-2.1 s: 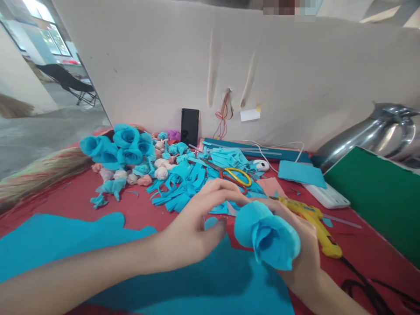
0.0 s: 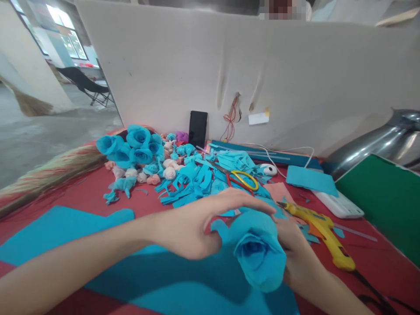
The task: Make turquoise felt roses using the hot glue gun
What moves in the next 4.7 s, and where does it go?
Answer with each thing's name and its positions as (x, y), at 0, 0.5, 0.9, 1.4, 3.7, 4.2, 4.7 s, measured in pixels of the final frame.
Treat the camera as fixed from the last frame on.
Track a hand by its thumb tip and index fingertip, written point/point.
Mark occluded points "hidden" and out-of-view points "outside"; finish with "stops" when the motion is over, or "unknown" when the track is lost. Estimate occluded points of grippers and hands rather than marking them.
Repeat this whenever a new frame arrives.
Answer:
turquoise felt rose: (256, 249) (257, 243) (257, 245) (257, 246) (245, 237) (269, 235) (303, 231)
turquoise felt petal: (117, 220) (117, 220) (117, 220) (117, 220) (69, 248) (203, 222) (276, 206)
left hand: (222, 241)/(280, 220) (256, 219)/(246, 213) (255, 214)/(249, 212) (253, 216)/(249, 218) (116, 206)/(126, 198) (204, 183)/(206, 180) (267, 215)/(298, 224)
right hand: (247, 239)/(252, 255) (244, 236)/(242, 246) (246, 236)/(255, 250) (249, 239)/(258, 253) (233, 243)/(244, 256) unknown

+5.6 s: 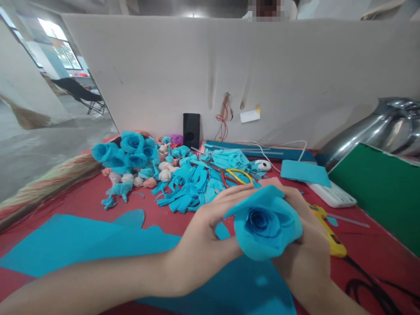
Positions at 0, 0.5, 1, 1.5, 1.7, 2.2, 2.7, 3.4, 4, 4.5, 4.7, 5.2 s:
turquoise felt rose: (266, 226) (230, 172) (227, 172) (227, 171) (226, 170) (233, 176) (253, 182) (249, 183) (244, 187) (247, 189) (249, 187) (251, 194)
turquoise felt petal: (253, 201) (244, 189) (242, 186) (242, 188) (241, 187) (242, 195) (227, 186) (230, 203) (232, 201) (230, 200) stops
left hand: (268, 245)/(277, 202) (238, 186)/(252, 177) (233, 178)/(246, 186) (232, 182)/(235, 193) (231, 177)/(239, 179) (234, 183)/(248, 188) (236, 218)/(260, 206) (242, 212)/(257, 217) (237, 202)/(241, 212) (236, 208)/(243, 211) (233, 207)/(234, 216) (223, 200)/(221, 219)
right hand: (255, 212)/(253, 205) (258, 204)/(260, 193) (244, 214)/(241, 220) (245, 214)/(240, 217) (241, 211)/(238, 215) (240, 212)/(235, 207) (243, 211)/(240, 201) (244, 212)/(240, 209) (233, 212)/(224, 211) (235, 217)/(222, 214) (238, 216)/(227, 216) (235, 219)/(225, 227)

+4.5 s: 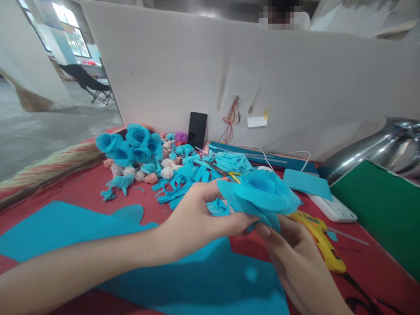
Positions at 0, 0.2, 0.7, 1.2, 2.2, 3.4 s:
turquoise felt rose: (267, 196) (269, 195) (274, 202) (275, 208) (253, 195) (246, 226)
turquoise felt petal: (248, 206) (247, 204) (248, 204) (243, 201) (281, 205) hidden
left hand: (255, 215)/(264, 219) (251, 214)/(254, 223) (245, 206)/(241, 225) (245, 219)/(246, 227) (270, 224)/(259, 181) (241, 231)/(265, 208)
right hand: (251, 224)/(237, 219) (254, 223)/(242, 222) (251, 226)/(241, 233) (248, 229)/(242, 240) (256, 222)/(259, 241) (267, 235)/(268, 253)

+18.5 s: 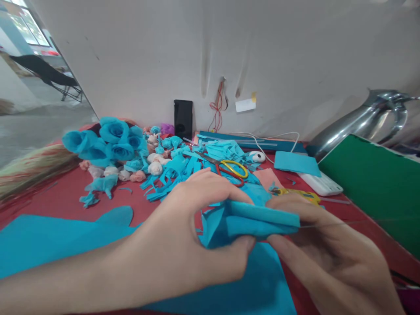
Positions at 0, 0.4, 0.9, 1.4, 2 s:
left hand: (243, 233)/(254, 226) (245, 230)/(252, 220) (246, 232)/(249, 222) (244, 225)/(242, 212) (240, 215)/(246, 216)
right hand: (258, 222)/(258, 212) (265, 229)/(262, 216) (266, 238)/(273, 217) (264, 215)/(264, 203) (269, 223)/(274, 214)

